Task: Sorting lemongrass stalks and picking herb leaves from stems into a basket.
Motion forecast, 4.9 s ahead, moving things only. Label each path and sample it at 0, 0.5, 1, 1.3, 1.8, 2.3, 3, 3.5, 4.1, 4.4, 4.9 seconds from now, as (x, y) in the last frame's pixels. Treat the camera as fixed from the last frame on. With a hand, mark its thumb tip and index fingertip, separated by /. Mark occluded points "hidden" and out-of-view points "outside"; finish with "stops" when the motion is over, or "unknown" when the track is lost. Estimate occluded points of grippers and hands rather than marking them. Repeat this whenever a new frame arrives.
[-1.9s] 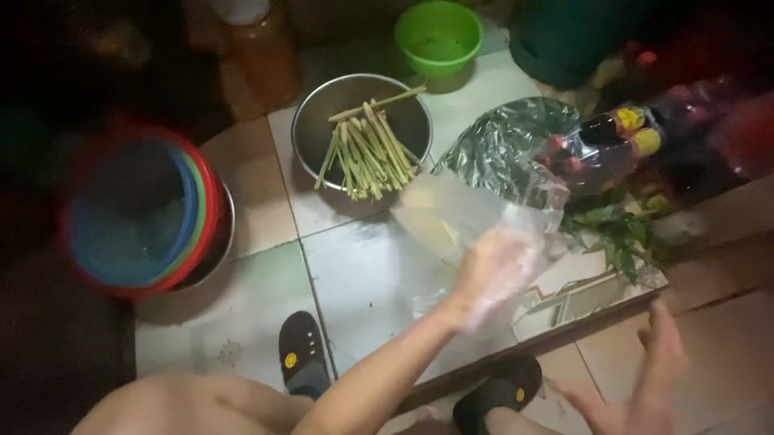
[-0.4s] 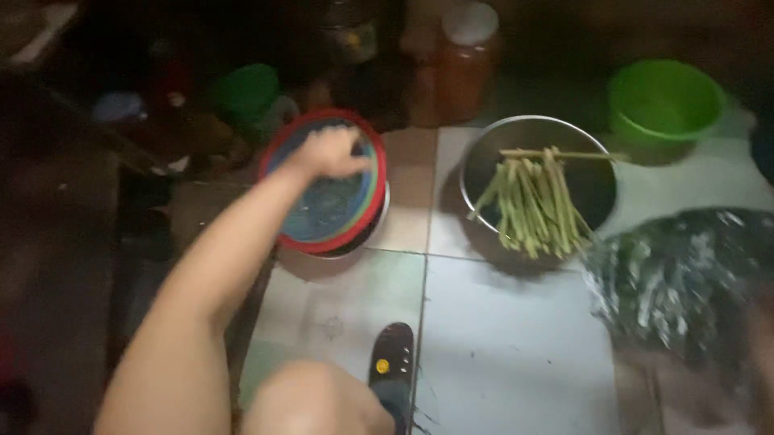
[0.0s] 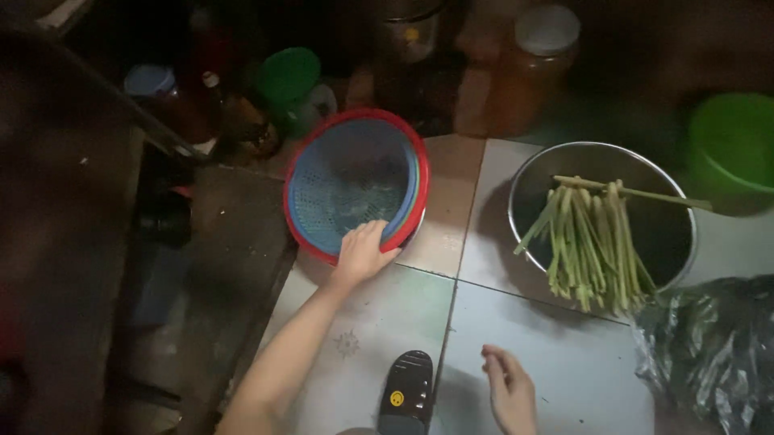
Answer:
blue plastic colander: (353, 185) (287, 135) (265, 156) (259, 160) (254, 167) (236, 152) (332, 168) (371, 166) stops
green plastic colander with leaves: hidden (368, 186) (368, 186) (363, 179) (358, 174) (369, 170) (598, 388) outside (529, 410) (541, 405) outside
red plastic colander: (356, 186) (356, 186) (356, 186) (364, 180) (359, 175) (390, 176) stops
large clear plastic bag of herbs: (708, 350) (708, 350) (708, 350) (708, 350) (708, 350) (708, 350) (708, 350) outside outside outside outside
left hand: (399, 252)/(383, 220) (328, 194)/(319, 191) (319, 204)/(314, 203) (307, 205)/(301, 206) (297, 202)/(289, 202) (289, 193)/(280, 196) (375, 233)/(377, 217) (460, 229)/(457, 187) (525, 329)/(534, 310) (515, 329)/(515, 315) (570, 384)/(576, 335)
right hand: (495, 356)/(490, 348) (465, 355)/(459, 353) (390, 217)/(444, 194) (409, 213)/(428, 205) (395, 203)/(432, 177) (432, 165)/(442, 162) (703, 426)/(702, 431) outside outside (698, 396)/(676, 394) (726, 377)/(725, 378)

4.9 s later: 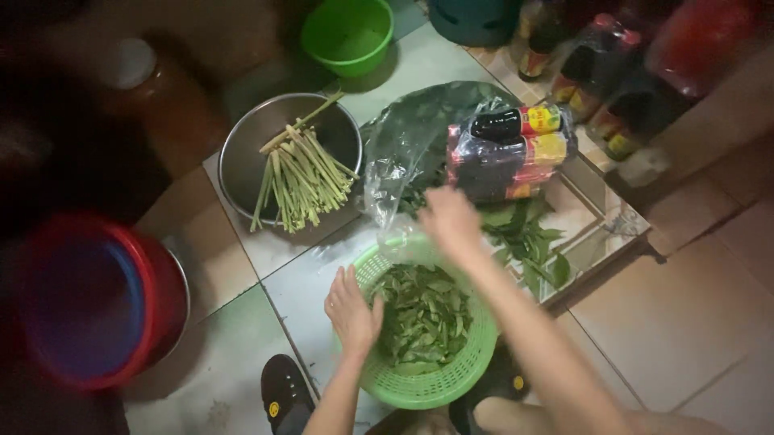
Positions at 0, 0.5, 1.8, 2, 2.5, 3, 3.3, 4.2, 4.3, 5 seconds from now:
shrink-wrapped pack of sauce bottles: (510, 151) (510, 149) (633, 201) stops
left hand: (378, 297)/(346, 266) (369, 296)/(342, 264) (433, 310)/(438, 279) (418, 284)/(411, 268) (478, 197)/(477, 201) (450, 187)/(451, 186) (446, 194)/(445, 194) (459, 196)/(455, 186) (455, 199)/(453, 179) (455, 194)/(455, 193)
right hand: (422, 206)/(428, 204) (476, 185)/(493, 153) (463, 233)/(493, 216) (476, 206)/(491, 195) (458, 231)/(463, 224) (426, 331)/(437, 326) (471, 224)/(487, 206) (425, 331)/(429, 332) (411, 349)/(426, 328) (473, 199)/(476, 193)

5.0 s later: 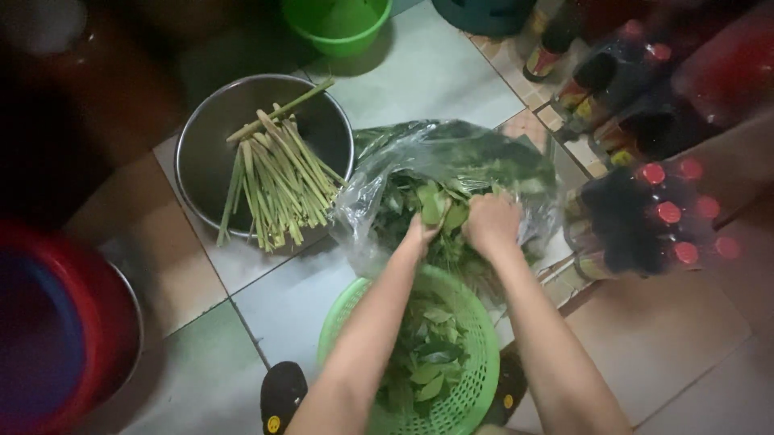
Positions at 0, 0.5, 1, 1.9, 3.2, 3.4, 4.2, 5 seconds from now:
large clear plastic bag of herbs: (450, 199) (466, 196) (483, 218) (474, 196) (519, 273) (516, 275) (528, 286) outside
leafy herb stems: hidden hidden hidden hidden (496, 277) (492, 291) (609, 328) (475, 353)
left hand: (448, 205)/(447, 203) (443, 191)/(448, 195) (468, 248)/(451, 239) (367, 211)/(342, 172) (433, 230)/(411, 223) (414, 231)/(408, 226) (402, 252)/(404, 232) (495, 309)/(499, 297)
right hand: (475, 219)/(477, 211) (467, 249)/(474, 255) (494, 259)/(498, 229) (449, 171)/(441, 160) (529, 293)/(531, 258) (504, 290)/(501, 267) outside (478, 343)/(488, 323)

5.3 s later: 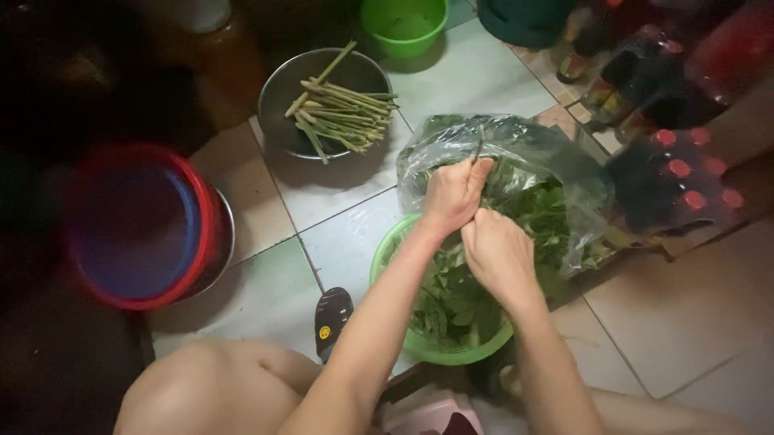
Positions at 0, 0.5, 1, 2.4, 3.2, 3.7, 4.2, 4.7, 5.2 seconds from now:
leafy herb stems: (469, 230) (396, 181) (495, 201) (446, 205) (414, 147) (461, 215) (413, 214) (440, 207) (439, 199)
left hand: (490, 160)/(481, 174) (338, 81)/(361, 109) (501, 146)/(498, 163) (439, 113)/(461, 126) (234, 61)/(276, 63) (459, 105)/(485, 140) (316, 79)/(353, 107) (371, 58)/(403, 95) (411, 108)/(432, 136)
right hand: (470, 222)/(478, 227) (437, 305)/(443, 304) (493, 196)/(531, 162) (449, 219)/(462, 221) (450, 298)/(460, 274) (467, 198)/(466, 174) (450, 253)/(455, 260) (465, 222)/(491, 171) (443, 230)/(450, 241)

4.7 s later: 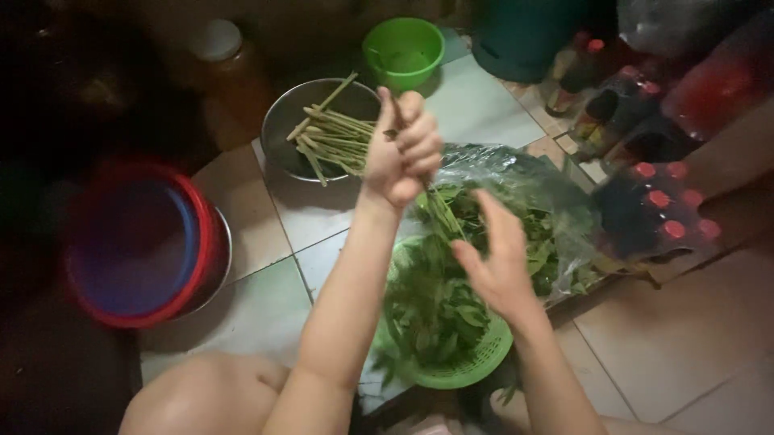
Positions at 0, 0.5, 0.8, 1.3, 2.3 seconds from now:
leafy herb stems: (435, 224) (435, 218) (383, 196) (399, 199) (260, 51)
left hand: (375, 89)/(402, 122) (410, 134)/(428, 160) (307, 96)/(341, 116) (305, 94)/(338, 107) (289, 64)/(296, 84)
right hand: (458, 239)/(482, 192) (438, 247)/(444, 258) (444, 290)/(448, 297) (437, 247)/(470, 195) (460, 297)/(481, 270)

